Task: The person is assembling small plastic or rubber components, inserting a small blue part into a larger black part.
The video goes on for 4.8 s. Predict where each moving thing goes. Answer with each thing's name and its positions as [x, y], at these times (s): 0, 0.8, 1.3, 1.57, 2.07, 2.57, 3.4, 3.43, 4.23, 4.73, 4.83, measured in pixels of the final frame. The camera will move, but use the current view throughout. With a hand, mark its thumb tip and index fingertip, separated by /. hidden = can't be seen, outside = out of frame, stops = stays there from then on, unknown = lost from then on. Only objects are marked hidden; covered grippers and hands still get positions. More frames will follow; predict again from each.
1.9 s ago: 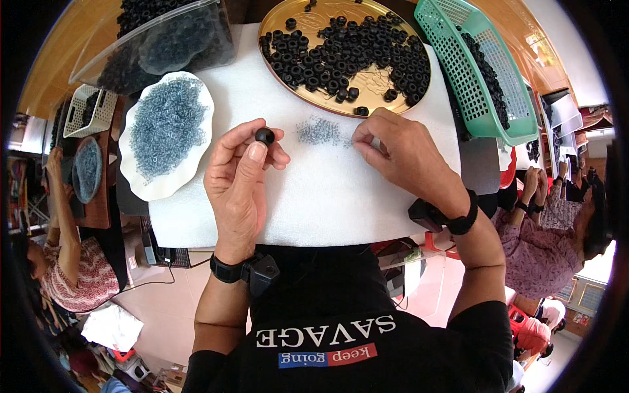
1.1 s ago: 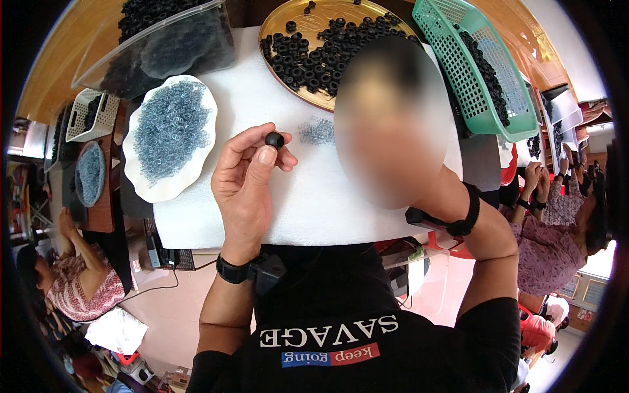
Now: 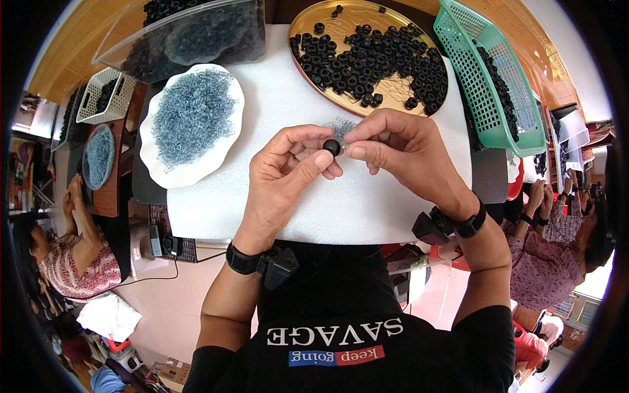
round black plastic housing: [331, 147] [328, 149] [318, 138] [312, 140] [308, 141] [309, 144] [310, 145] [310, 145] [317, 142] [322, 144] [323, 143]
small blue spring: [343, 148] hidden hidden [314, 139] [308, 142] [310, 145] [311, 147] [310, 147] [320, 143] [326, 145] [328, 144]
small black plastic plunger: hidden hidden hidden hidden [405, 130] [405, 130] [405, 130] [405, 130] [403, 139] [369, 144] [352, 144]
left hand: [327, 156]/[330, 134] [324, 157]/[332, 140] [309, 145]/[319, 128] [303, 147]/[313, 130] [297, 147]/[306, 129] [299, 149]/[308, 130] [299, 151]/[308, 132] [299, 151]/[308, 132] [308, 151]/[316, 128] [316, 152]/[322, 128] [316, 150]/[323, 128]
right hand: [354, 155]/[348, 143] [340, 164]/[341, 147] [345, 156]/[334, 139] [403, 122]/[397, 110] [415, 136]/[414, 129] [385, 115]/[389, 113] [416, 124]/[416, 120] [417, 128]/[417, 124] [413, 146]/[410, 136] [380, 148]/[366, 139] [363, 146]/[347, 139]

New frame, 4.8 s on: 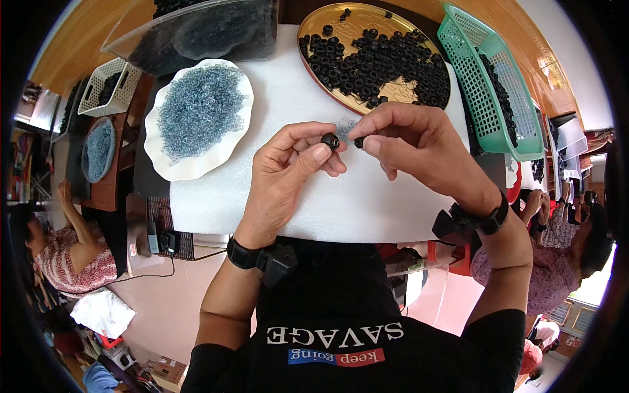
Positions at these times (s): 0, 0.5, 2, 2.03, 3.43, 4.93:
round black plastic housing: [330, 141] [329, 138] [336, 143] [336, 143] [344, 155] [351, 173]
small black plastic plunger: [360, 142] [343, 131] [343, 143] [343, 143] [352, 153] [361, 172]
left hand: [323, 148]/[330, 127] [322, 146]/[329, 127] [339, 156]/[340, 131] [341, 156]/[340, 130] [350, 170]/[354, 143] [363, 186]/[369, 157]
right hand: [370, 145]/[354, 138] [355, 134]/[343, 125] [348, 148]/[346, 138] [348, 148]/[346, 138] [360, 146]/[346, 158] [373, 159]/[347, 172]

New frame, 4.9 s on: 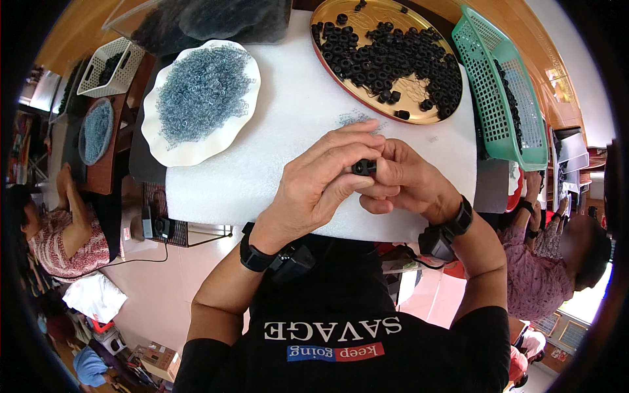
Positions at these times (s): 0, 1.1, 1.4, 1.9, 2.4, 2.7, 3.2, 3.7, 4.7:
round black plastic housing: [361, 168] [355, 161] [355, 161] [358, 167] [362, 185] [363, 189] [356, 181] [348, 169] [395, 202]
small black plastic plunger: [371, 168] [366, 157] [367, 157] [370, 163] [376, 185] [374, 188] [365, 180] [357, 166] hidden
left hand: [372, 182]/[380, 152] [363, 170]/[370, 139] [365, 171]/[371, 140] [367, 177]/[375, 144] [369, 199]/[385, 165] [369, 207]/[386, 172] [367, 199]/[378, 164] [363, 181]/[368, 144] [383, 203]/[408, 182]
right hand: [385, 156]/[355, 167] [377, 162]/[366, 163] [376, 163]/[370, 158] [382, 164]/[374, 159] [387, 187]/[355, 175] [387, 193]/[348, 179] [378, 180]/[340, 173] [367, 166]/[358, 148] [417, 217]/[425, 202]

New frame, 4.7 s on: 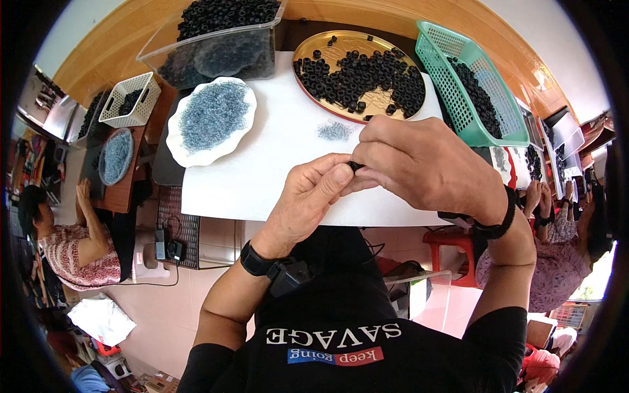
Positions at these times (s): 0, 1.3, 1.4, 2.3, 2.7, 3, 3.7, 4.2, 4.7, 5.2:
round black plastic housing: [354, 166] [345, 151] [345, 153] [335, 150] [336, 151] [337, 154] [335, 155] [328, 149] [337, 145] [342, 147]
small blue spring: hidden hidden hidden hidden hidden hidden hidden [336, 151] [344, 146] [350, 150]
small black plastic plunger: hidden [357, 148] [356, 149] [344, 148] [344, 149] [345, 152] [345, 151] [334, 145] [342, 142] hidden
left hand: [344, 167]/[369, 158] [355, 165]/[353, 134] [355, 165]/[353, 135] [345, 162]/[346, 135] [344, 160]/[344, 135] [347, 164]/[347, 138] [347, 166]/[347, 140] [336, 159]/[331, 128] [339, 158]/[340, 137] [347, 159]/[344, 135]
right hand: [371, 171]/[373, 156] [361, 148]/[360, 149] [361, 147]/[360, 148] [350, 145]/[348, 153] [349, 149]/[352, 150] [351, 151]/[353, 158] [351, 150]/[349, 160] [343, 146]/[336, 149] [346, 139]/[344, 146] [352, 142]/[353, 146]

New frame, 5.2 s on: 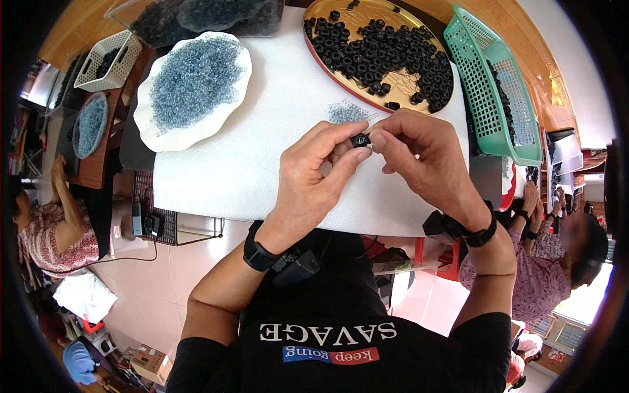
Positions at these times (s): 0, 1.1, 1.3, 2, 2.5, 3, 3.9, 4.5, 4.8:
round black plastic housing: [360, 140] [363, 142] [365, 142] [370, 149] [367, 149] [371, 152] [373, 154] [373, 158] [377, 163]
left hand: [364, 156]/[365, 125] [368, 154]/[369, 128] [370, 153]/[370, 129] [374, 162]/[378, 135] [369, 163]/[374, 135] [374, 163]/[375, 139] [374, 167]/[378, 142] [375, 169]/[378, 146] [377, 175]/[382, 153]
right hand: [376, 138]/[373, 141] [377, 145]/[376, 138] [378, 144]/[376, 138] [389, 144]/[383, 153] [383, 150]/[379, 149] [390, 141]/[390, 152] [395, 146]/[392, 156] [390, 143]/[378, 157] [391, 153]/[377, 171]

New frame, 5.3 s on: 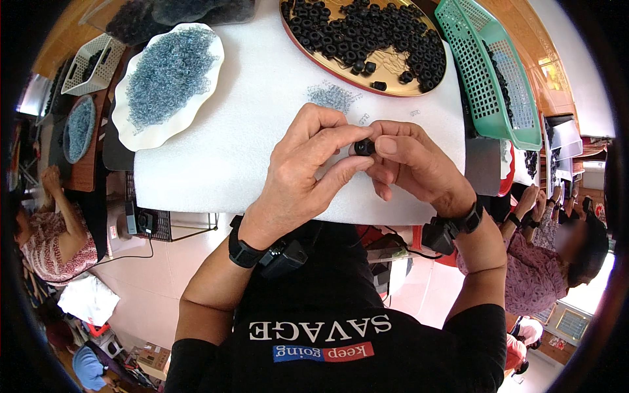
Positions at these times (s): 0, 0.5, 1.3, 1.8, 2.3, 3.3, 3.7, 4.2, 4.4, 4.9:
round black plastic housing: [364, 147] [357, 160] [352, 167] [351, 183] [345, 181] [339, 188] [336, 175] [335, 167] [342, 168] [338, 155]
small black plastic plunger: hidden hidden [363, 172] hidden hidden [333, 201] [334, 187] [333, 179] [340, 181] [338, 169]
left hand: [363, 163]/[367, 133] [356, 171]/[363, 143] [369, 189]/[372, 150] [363, 203]/[375, 170] [349, 196]/[375, 157] [351, 212]/[351, 172] [350, 197]/[347, 165] [342, 184]/[348, 154] [342, 192]/[357, 149] [340, 181]/[349, 126]
right hand: [378, 138]/[355, 147] [372, 156]/[353, 162] [373, 165]/[337, 160] [378, 171]/[342, 167] [360, 179]/[345, 179] [317, 244]/[339, 132] [312, 227]/[322, 130] [312, 216]/[323, 121] [318, 209]/[339, 120] [360, 169]/[354, 149]

